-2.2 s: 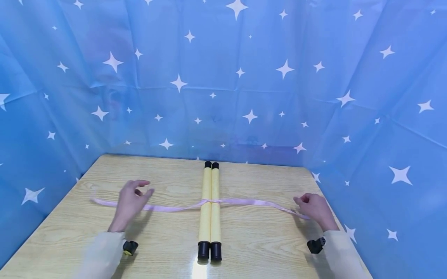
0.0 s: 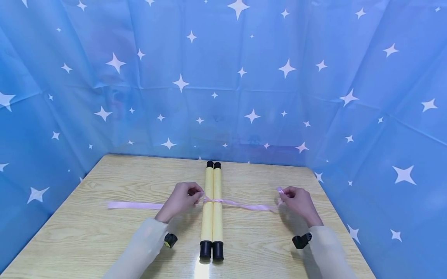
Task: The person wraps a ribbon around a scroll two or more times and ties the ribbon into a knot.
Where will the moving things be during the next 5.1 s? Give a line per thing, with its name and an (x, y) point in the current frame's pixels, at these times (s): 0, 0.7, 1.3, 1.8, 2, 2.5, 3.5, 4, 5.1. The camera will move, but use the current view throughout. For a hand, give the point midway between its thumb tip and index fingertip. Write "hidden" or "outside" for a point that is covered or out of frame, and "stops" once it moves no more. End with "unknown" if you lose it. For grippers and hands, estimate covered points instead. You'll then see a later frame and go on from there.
left hand: (208, 194) (217, 192) (218, 192) (218, 192) (218, 192) (221, 189) (213, 181) (216, 180) (198, 178)
right hand: (286, 195) (257, 178) (231, 168) (229, 175) (230, 177) (222, 188) (217, 192) stops

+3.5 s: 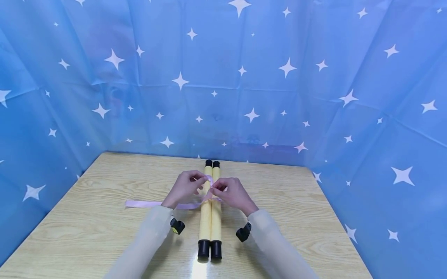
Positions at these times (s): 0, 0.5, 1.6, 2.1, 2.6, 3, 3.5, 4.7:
left hand: (212, 180) (215, 179) (196, 177) (198, 184) (214, 189) (208, 203) (214, 190) (215, 191)
right hand: (216, 191) (216, 192) (218, 191) (218, 191) (218, 190) (219, 190) (217, 190) (227, 210)

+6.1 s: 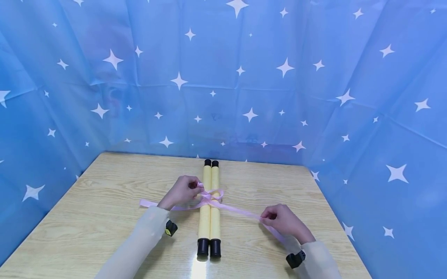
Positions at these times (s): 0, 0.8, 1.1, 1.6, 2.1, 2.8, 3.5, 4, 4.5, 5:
left hand: (208, 192) (205, 188) (209, 184) (225, 201) (222, 207) (221, 197) (222, 194) (220, 193) (212, 197) (203, 194)
right hand: (266, 221) (262, 218) (253, 204) (233, 190) (223, 192) (224, 192) (223, 193) (220, 195) (226, 192) (233, 188)

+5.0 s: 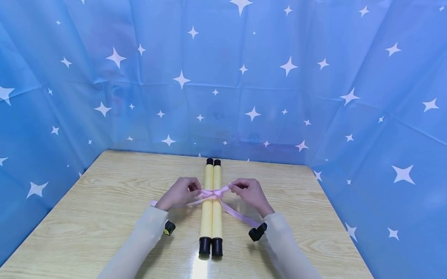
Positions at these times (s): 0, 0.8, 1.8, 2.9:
right hand: (235, 187) (252, 187) (258, 195) (261, 195)

